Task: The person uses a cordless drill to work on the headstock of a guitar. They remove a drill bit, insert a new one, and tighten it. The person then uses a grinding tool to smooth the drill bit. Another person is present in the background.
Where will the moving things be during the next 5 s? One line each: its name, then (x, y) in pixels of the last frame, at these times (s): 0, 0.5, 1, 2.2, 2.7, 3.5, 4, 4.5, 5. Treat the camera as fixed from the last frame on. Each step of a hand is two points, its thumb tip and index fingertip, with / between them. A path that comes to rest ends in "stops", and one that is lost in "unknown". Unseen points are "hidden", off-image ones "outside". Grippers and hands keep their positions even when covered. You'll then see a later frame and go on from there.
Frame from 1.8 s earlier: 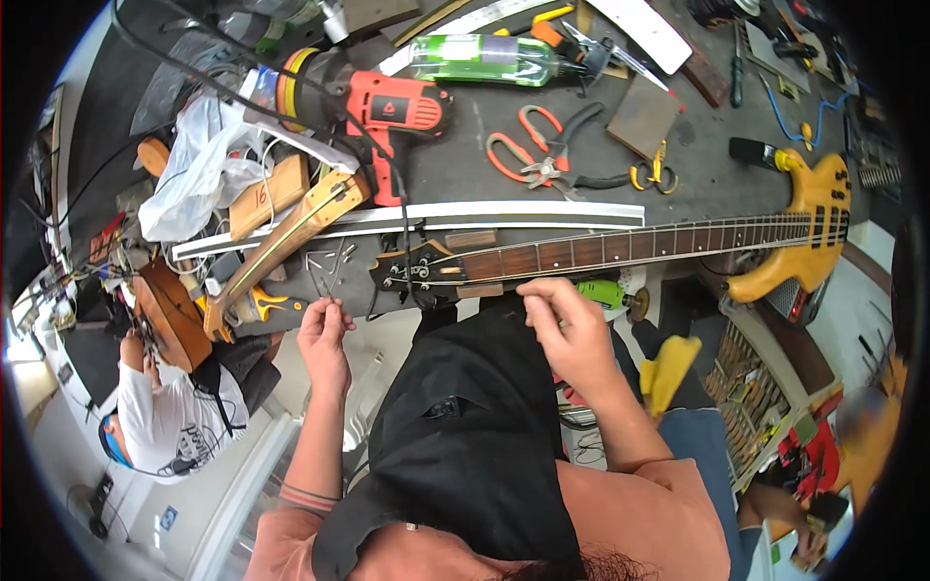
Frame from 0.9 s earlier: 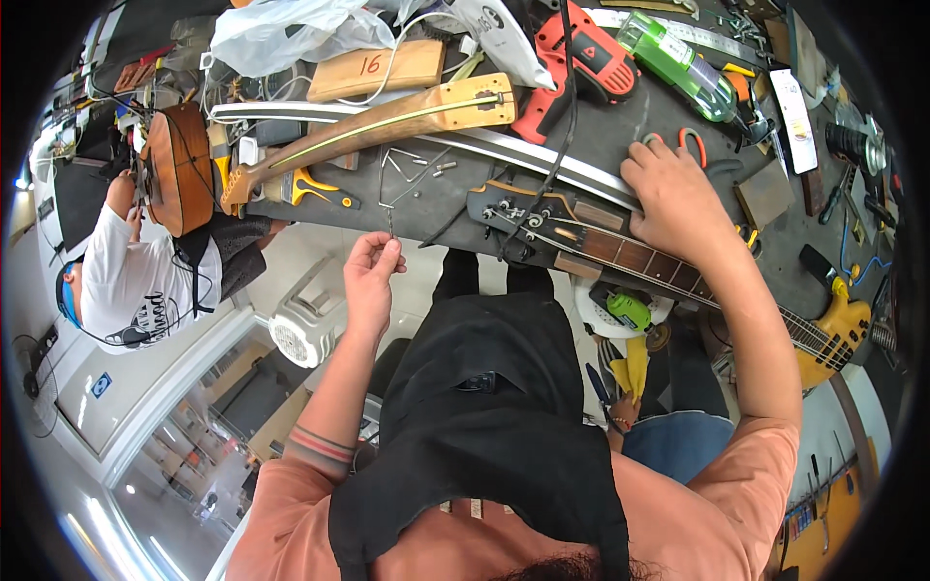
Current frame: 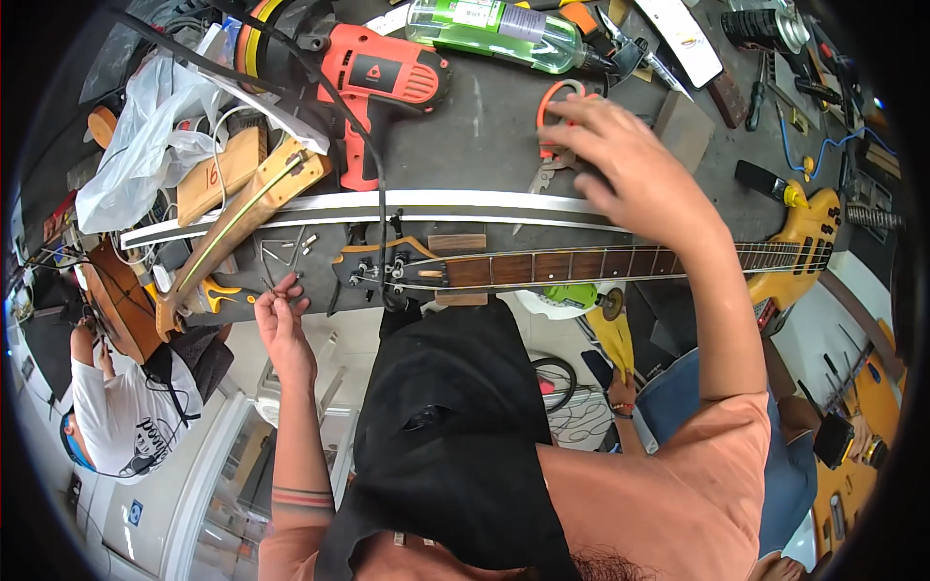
thin drill bit: (270, 288) (268, 282) (265, 280) (268, 248) (281, 310) outside outside stops
orange-handled scissors: (552, 138) (567, 126) stops
left hand: (279, 298)/(282, 292) (273, 298)/(276, 292) (272, 294)/(274, 288) (276, 263)/(280, 258) (276, 323)/(278, 319) outside outside stops
right hand: (593, 179)/(555, 133) (660, 131)/(653, 103) (460, 102)/(461, 79) (760, 255)/(747, 195) (453, 475)/(442, 470) outside outside outside outside

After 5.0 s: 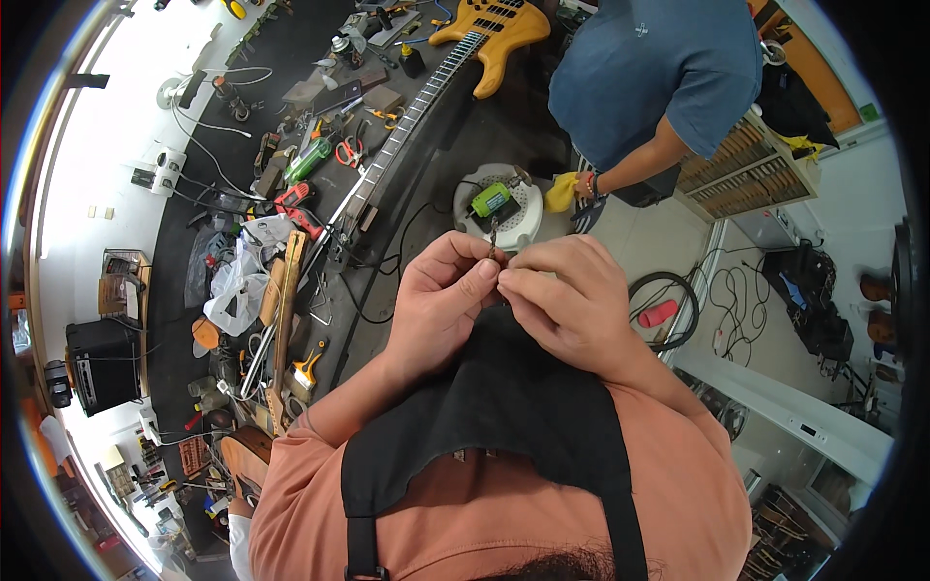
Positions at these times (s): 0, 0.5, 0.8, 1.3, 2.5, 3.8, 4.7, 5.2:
thin drill bit: (493, 241) (503, 232) (514, 224) (516, 219) (491, 242) (485, 126) (512, 190) (517, 194)
small cylindrical metal nut: (503, 273) (518, 268) (533, 259) (623, 119) (592, 97) (525, 155) (528, 185) (532, 194)
left hand: (481, 264)/(491, 253) (495, 253)/(507, 243) (506, 249)/(515, 239) (515, 242)/(522, 241) (495, 259)/(494, 252) (497, 163)/(502, 152) (513, 197)/(516, 180) (514, 200)/(517, 183)
right hand: (511, 289)/(513, 276) (517, 278)/(539, 263) (530, 269)/(539, 250) (624, 115)/(619, 123) (592, 99)/(587, 96) (531, 165)/(536, 151) (533, 198)/(543, 169) (536, 207)/(540, 169)

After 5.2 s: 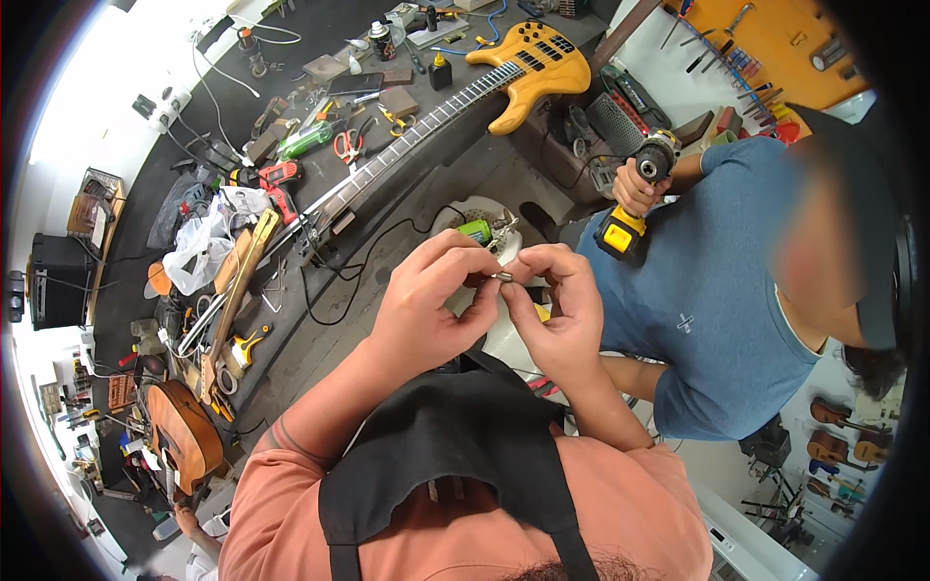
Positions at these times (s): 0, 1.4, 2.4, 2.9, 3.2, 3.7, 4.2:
thin drill bit: (488, 276) (471, 286) hidden hidden (328, 282) (295, 261) hidden
small cylindrical metal nut: (504, 277) (524, 260) (491, 295) (432, 284) (353, 273) (331, 265) hidden
left hand: (484, 280)/(492, 267) (441, 274)/(464, 273) (436, 273)/(444, 275) (385, 259)/(396, 261) (317, 269)/(325, 267) (299, 276)/(306, 272) (475, 296)/(471, 293)
right hand: (505, 290)/(522, 257) (527, 268)/(520, 263) (500, 295)/(490, 303) (443, 273)/(435, 301) (356, 271)/(359, 273) (333, 267)/(335, 268) (462, 310)/(460, 309)

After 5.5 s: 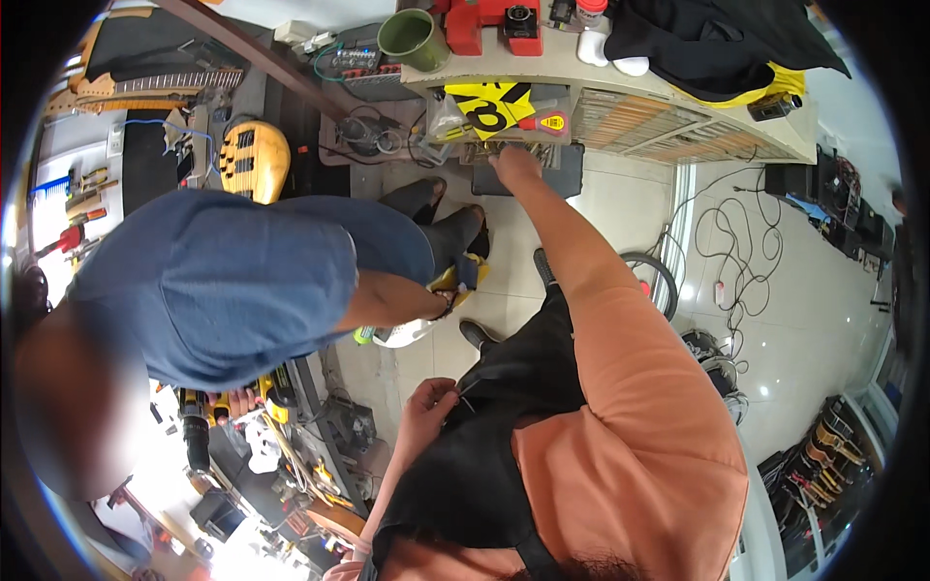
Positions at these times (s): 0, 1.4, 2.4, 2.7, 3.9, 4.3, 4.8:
yellow and black cordless drill: (215, 407) (203, 438) (233, 532) (276, 513) (282, 511) (283, 514) (279, 521)
small cylindrical metal nut: hidden hidden hidden (221, 487) (233, 508) (238, 512) (239, 515)
left hand: (452, 394)/(453, 383) (221, 438)/(180, 408) (256, 534)/(242, 514) (272, 510)/(261, 501) (290, 488)/(302, 475) (293, 499)/(305, 478) (298, 502)/(286, 500)
right hand: (495, 158)/(505, 161) (294, 460)/(305, 462) (184, 524)/(193, 526) (219, 490)/(217, 482) (233, 505)/(219, 498) (238, 509)/(215, 492) (240, 514)/(217, 497)

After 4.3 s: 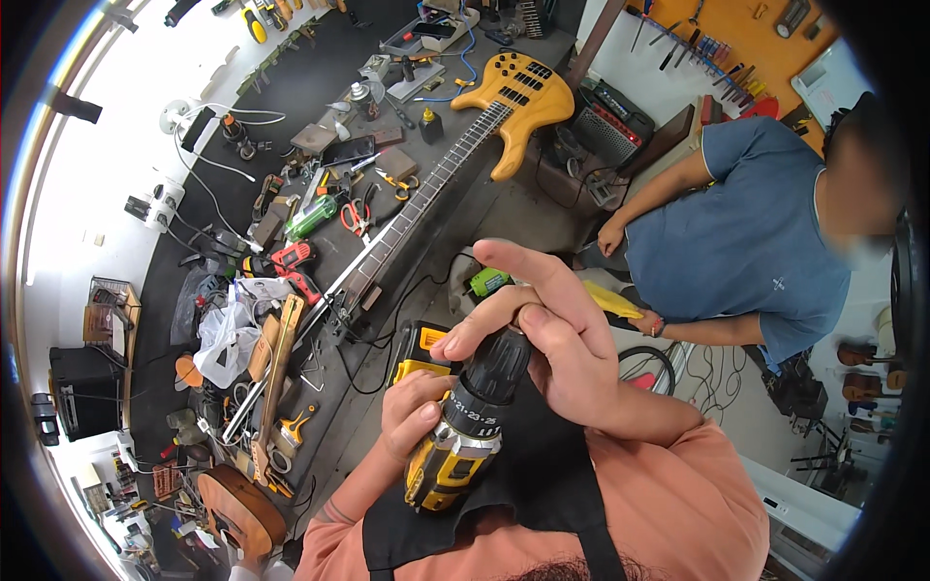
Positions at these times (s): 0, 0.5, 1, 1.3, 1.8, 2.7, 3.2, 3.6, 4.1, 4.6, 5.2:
left hand: (424, 414)/(446, 388) (450, 415)/(448, 399) (449, 422)/(452, 389) (454, 419)/(456, 399) (465, 418)/(451, 390) (471, 411)/(457, 388) (469, 414)/(453, 394) (456, 413)/(455, 388) stops
right hand: (531, 313)/(477, 246) (537, 323)/(488, 256) (537, 329)/(482, 268) (537, 326)/(480, 264) (540, 326)/(486, 274) (543, 320)/(508, 327) (535, 313)/(502, 326) (530, 325)/(502, 333) (529, 333)/(498, 340) (528, 331)/(494, 336) (536, 314)/(497, 314)

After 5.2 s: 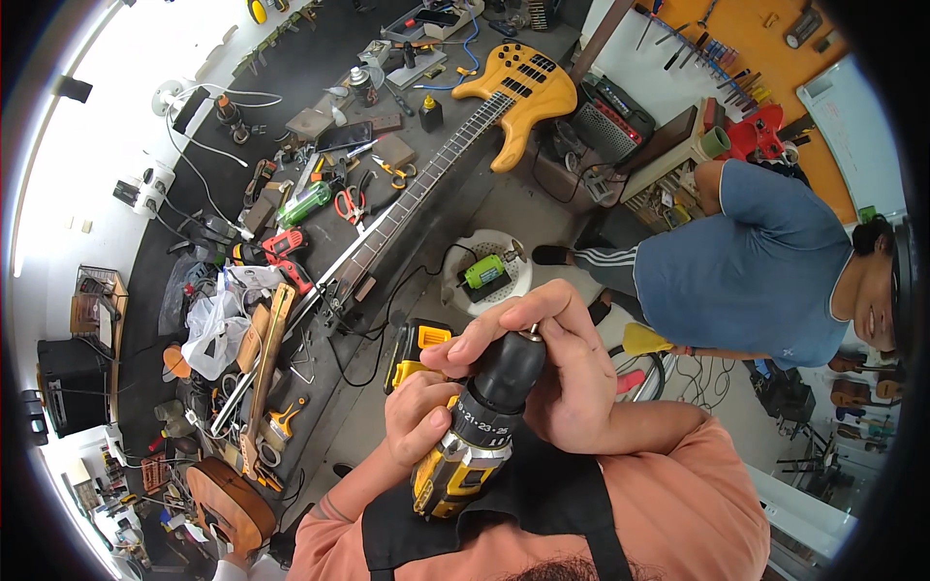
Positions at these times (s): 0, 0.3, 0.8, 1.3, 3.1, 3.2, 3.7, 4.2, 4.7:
yellow and black cordless drill: (471, 430) (474, 429) (479, 430) (477, 439) (479, 445) (474, 442) (430, 364) (430, 376) (488, 410)
small cylindrical metal nut: (533, 331) (538, 329) (539, 339) (540, 354) (542, 347) (532, 340) (479, 457) (474, 481) (548, 298)
left hand: (457, 414)/(459, 398) (451, 415)/(461, 388) (453, 424)/(481, 378) (451, 435)/(482, 383) (431, 430)/(455, 403) (429, 433)/(457, 393) (437, 384)/(440, 342) (479, 370)/(448, 365) (470, 400)/(461, 369)
right hand: (551, 315)/(513, 315) (561, 316)/(520, 317) (557, 322)/(543, 322) (551, 340)/(550, 334) (555, 341)/(502, 326) (553, 350)/(515, 323) (494, 465)/(479, 451) (485, 489)/(473, 483) (532, 355)/(504, 342)

